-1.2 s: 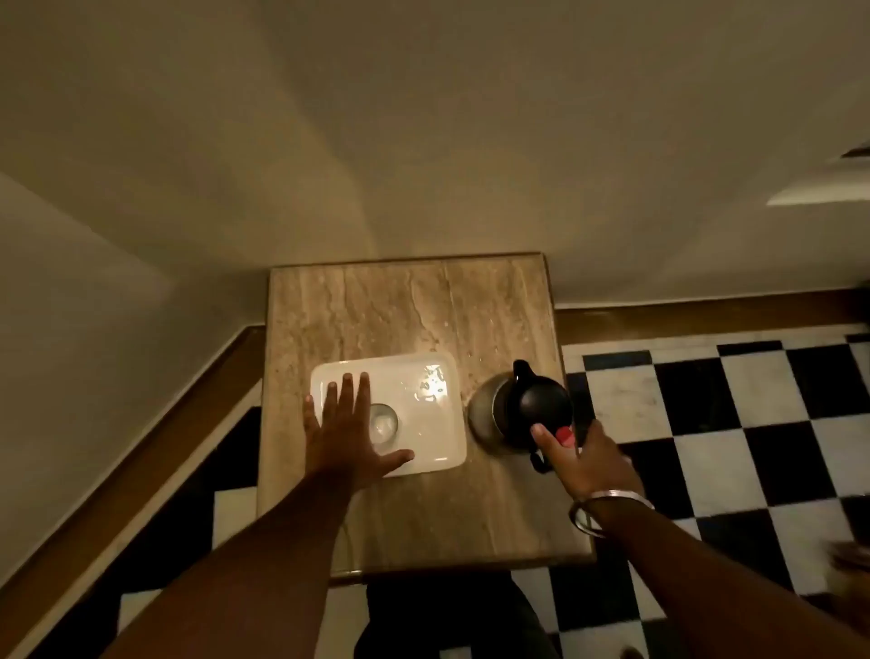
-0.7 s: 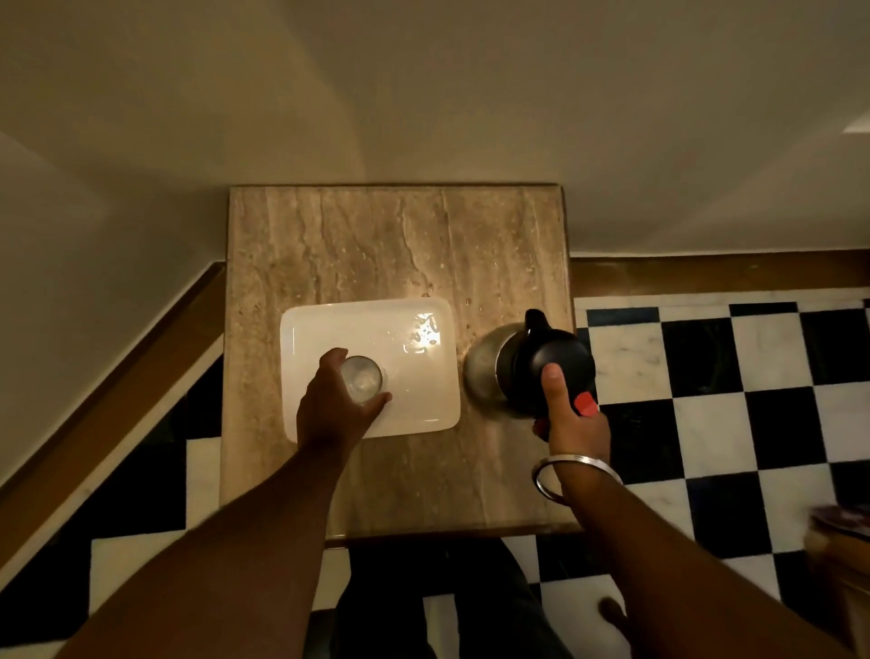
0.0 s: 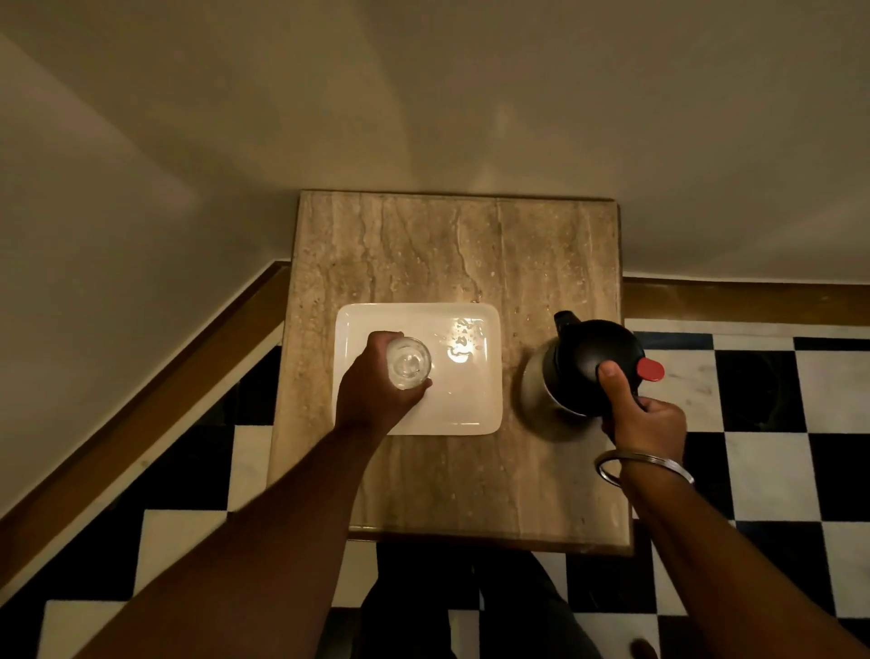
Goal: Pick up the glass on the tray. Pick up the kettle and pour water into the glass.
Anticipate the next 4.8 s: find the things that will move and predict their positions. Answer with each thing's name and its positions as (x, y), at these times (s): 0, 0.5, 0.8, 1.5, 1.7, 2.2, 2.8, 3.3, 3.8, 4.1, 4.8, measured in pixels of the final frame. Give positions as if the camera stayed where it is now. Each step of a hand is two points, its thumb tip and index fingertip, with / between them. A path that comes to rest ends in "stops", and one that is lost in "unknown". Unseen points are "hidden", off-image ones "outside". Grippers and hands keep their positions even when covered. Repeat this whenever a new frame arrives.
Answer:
small clear drinking glass: (406, 364) (458, 363) (491, 356) hidden hidden hidden hidden hidden hidden hidden (568, 283)
steel kettle with black lid: (582, 372) (697, 431) outside hidden hidden hidden hidden hidden hidden hidden hidden
left hand: (435, 384)/(399, 337) (485, 405)/(457, 320) (546, 424)/(473, 290) unknown
right hand: (604, 367)/(605, 413) (744, 421)/(765, 484) outside unknown

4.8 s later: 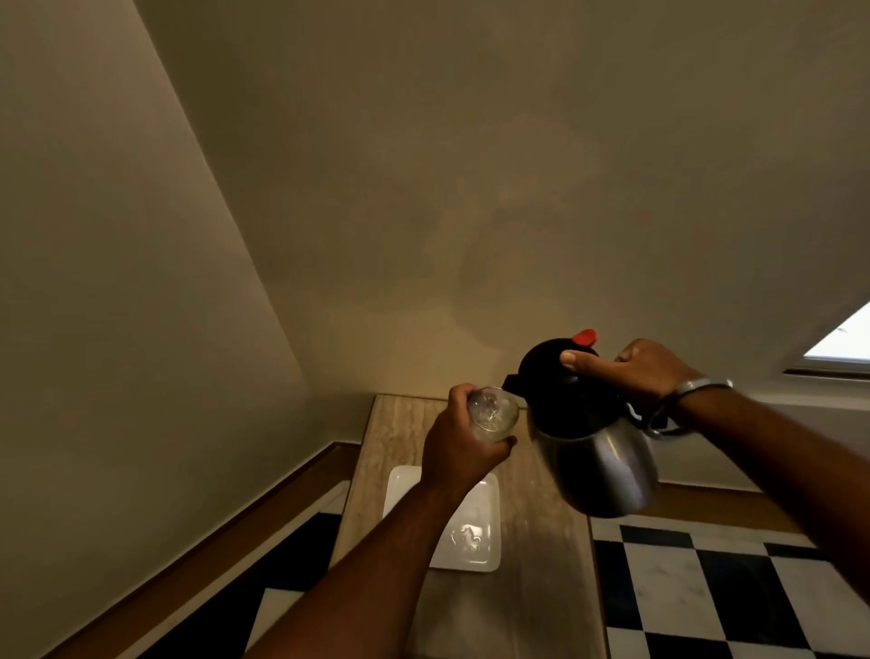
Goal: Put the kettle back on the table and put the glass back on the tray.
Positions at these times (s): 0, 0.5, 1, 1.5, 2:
small clear drinking glass: (491, 414) (451, 450) (429, 495) (441, 510) (441, 510)
steel kettle with black lid: (585, 428) (563, 474) (536, 504) (543, 511) (544, 514)
left hand: (519, 442)/(479, 390) (475, 473)/(445, 426) (443, 517)/(423, 478) (455, 530)/(435, 492) (454, 530)/(436, 492)
right hand: (562, 361)/(617, 391) (588, 434)/(596, 490) (587, 507)/(563, 523) (591, 521)/(567, 537) (595, 530)/(565, 539)

